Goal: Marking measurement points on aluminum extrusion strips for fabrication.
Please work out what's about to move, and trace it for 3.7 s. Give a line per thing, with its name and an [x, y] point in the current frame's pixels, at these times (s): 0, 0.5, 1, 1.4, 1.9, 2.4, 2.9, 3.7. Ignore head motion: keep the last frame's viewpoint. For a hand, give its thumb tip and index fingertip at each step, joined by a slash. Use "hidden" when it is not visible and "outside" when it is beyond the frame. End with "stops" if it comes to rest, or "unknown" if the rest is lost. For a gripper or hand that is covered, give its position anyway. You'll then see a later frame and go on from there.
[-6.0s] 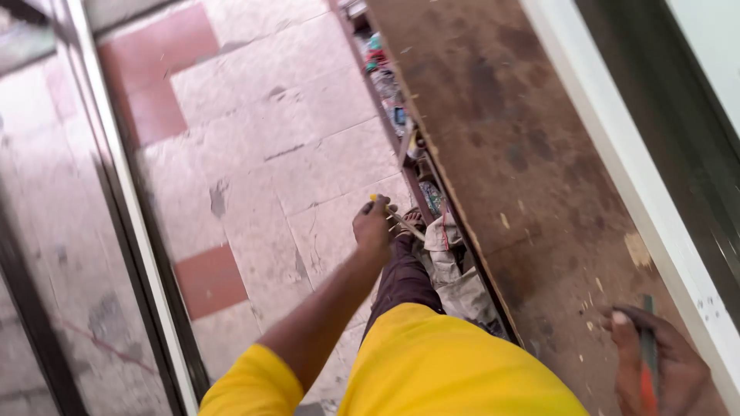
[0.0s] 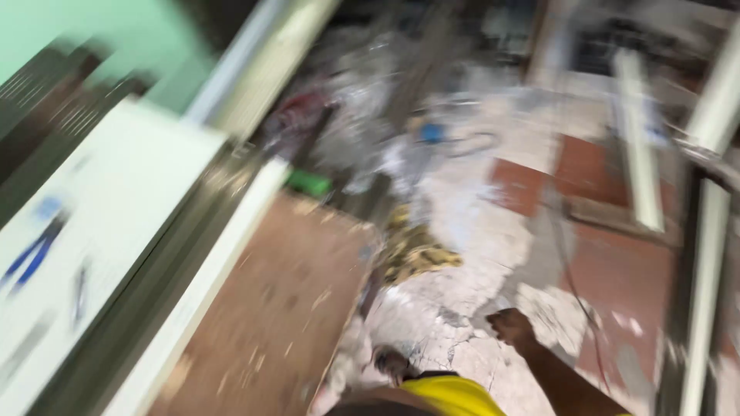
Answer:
bundle of white aluminum strips: hidden hidden outside outside [684, 1] [668, 19] [518, 111] [320, 321]
right hand: [493, 320]/[493, 319] [498, 337]/[495, 336] [552, 399]/[540, 402] [556, 388]/[552, 397] unknown

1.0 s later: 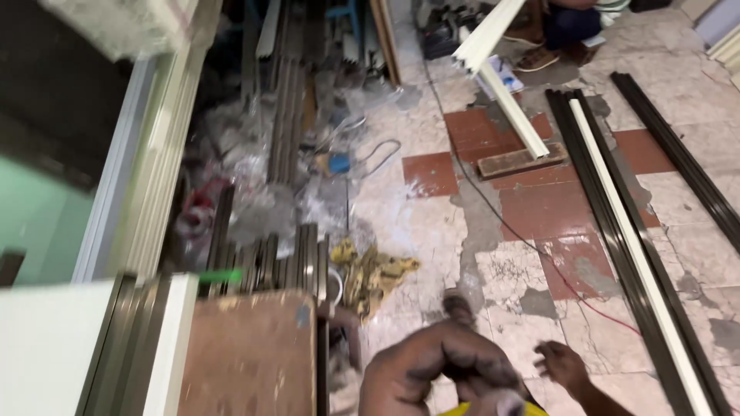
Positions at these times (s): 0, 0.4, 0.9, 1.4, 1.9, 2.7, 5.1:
bundle of white aluminum strips: [491, 32] [491, 32] outside outside [399, 87] [302, 365] outside
left hand: [497, 376]/[486, 362] [460, 160]/[452, 137] [447, 82]/[427, 38] [436, 98]/[421, 64] [368, 172]/[349, 158] [335, 373]/[311, 347] [361, 362]/[348, 340]
right hand: [541, 343]/[533, 349] [543, 328]/[544, 337] unknown

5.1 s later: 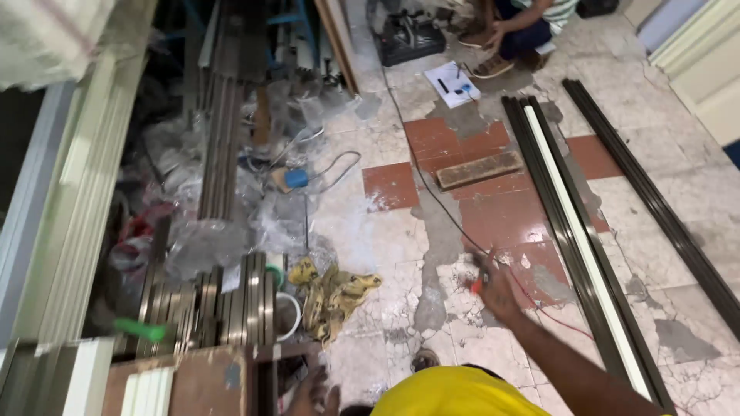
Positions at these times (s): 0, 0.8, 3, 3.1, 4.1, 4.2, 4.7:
red-handled hacksaw blade: [478, 283] hidden [417, 177] [415, 181] hidden hidden outside
bundle of white aluminum strips: hidden [418, 15] [406, 198] [408, 210] outside outside outside
left hand: [347, 374]/[333, 353] [413, 48]/[385, 31] unknown
right hand: [468, 284]/[470, 261] [464, 142]/[450, 147] [402, 182]/[390, 195] [403, 191]/[391, 203] outside outside outside

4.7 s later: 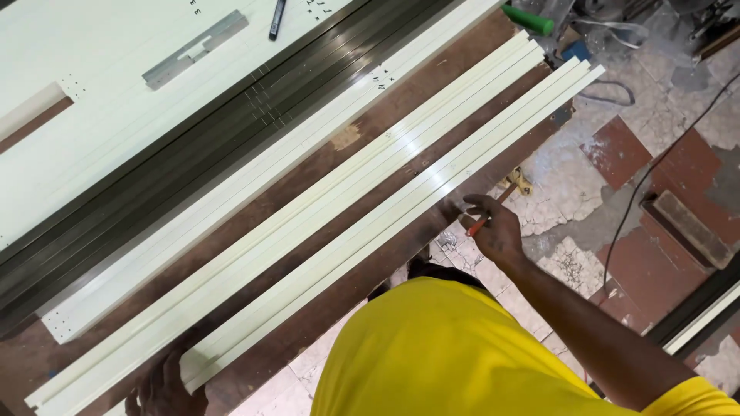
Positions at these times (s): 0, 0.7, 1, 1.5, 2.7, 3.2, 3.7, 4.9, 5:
red-handled hacksaw blade: [490, 210] [444, 84] [456, 63] stops
bundle of white aluminum strips: [295, 222] [295, 222] [295, 222] [295, 222] [295, 222] [295, 222] [317, 226] [329, 224] [323, 210]
bundle of white aluminum strips: [376, 231] [382, 225] [382, 225] [404, 213] [374, 220] stops
white aluminum strip: hidden hidden hidden hidden [299, 136] [279, 151] stops
left hand: [201, 372]/[177, 351] [350, 326]/[328, 305] [386, 298]/[366, 277] [386, 260]/[367, 233] [274, 172]/[258, 157] [331, 199]/[312, 181] [313, 204]/[304, 194] [336, 229]/[322, 215] [324, 229]/[306, 210]
right hand: [462, 220]/[467, 200] [441, 95]/[444, 82] [499, 58]/[499, 41] [579, 82]/[580, 81] outside [521, 51]/[525, 47] [514, 42]/[519, 45] [545, 44]/[547, 36] [535, 40]/[537, 32]

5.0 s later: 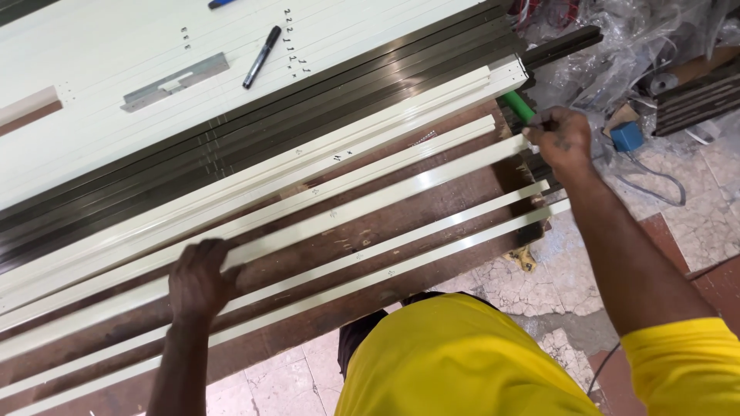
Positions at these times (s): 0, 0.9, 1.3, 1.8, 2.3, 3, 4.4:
white aluminum strip: [249, 174] [249, 174] [249, 174] [249, 174] [249, 174] [245, 189] [279, 213]
left hand: [246, 270]/[233, 248] [260, 262]/[251, 235] [273, 268]/[259, 233] [269, 267]/[254, 230] [277, 264]/[254, 220] [283, 270]/[257, 226] [314, 281]/[298, 213]
right hand: [526, 131]/[530, 123] [418, 172]/[406, 143] [387, 181]/[381, 150] [381, 189]/[370, 167] [360, 172]/[349, 151] [341, 162]/[331, 140] [496, 160]/[518, 121]

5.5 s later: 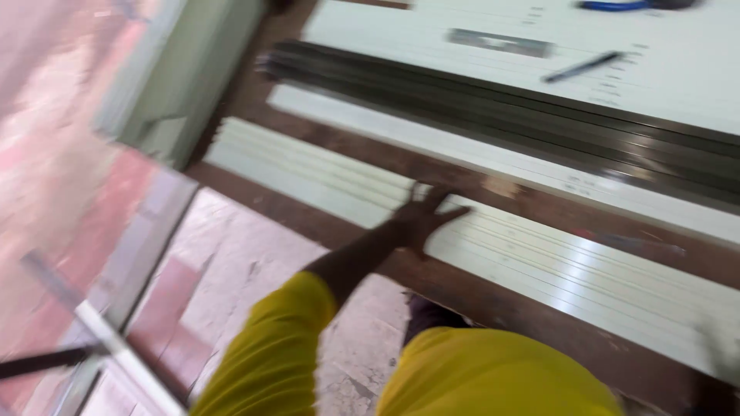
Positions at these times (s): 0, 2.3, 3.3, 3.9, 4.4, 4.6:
white aluminum strip: [436, 273] [436, 273] [436, 273] [438, 273] [451, 286] [450, 286]
black marker pen: [583, 67] [700, 263] outside outside [734, 401] outside
small metal bracket: hidden [619, 228] hidden hidden [691, 390] [690, 393]
left hand: [421, 266]/[469, 209] [446, 241]/[452, 218] outside/[692, 414] [628, 358]/[635, 348] [693, 400]/[691, 382] [688, 406]/[685, 388]
right hand: outside [641, 247]/[646, 251] outside outside [715, 410]/[730, 387] outside

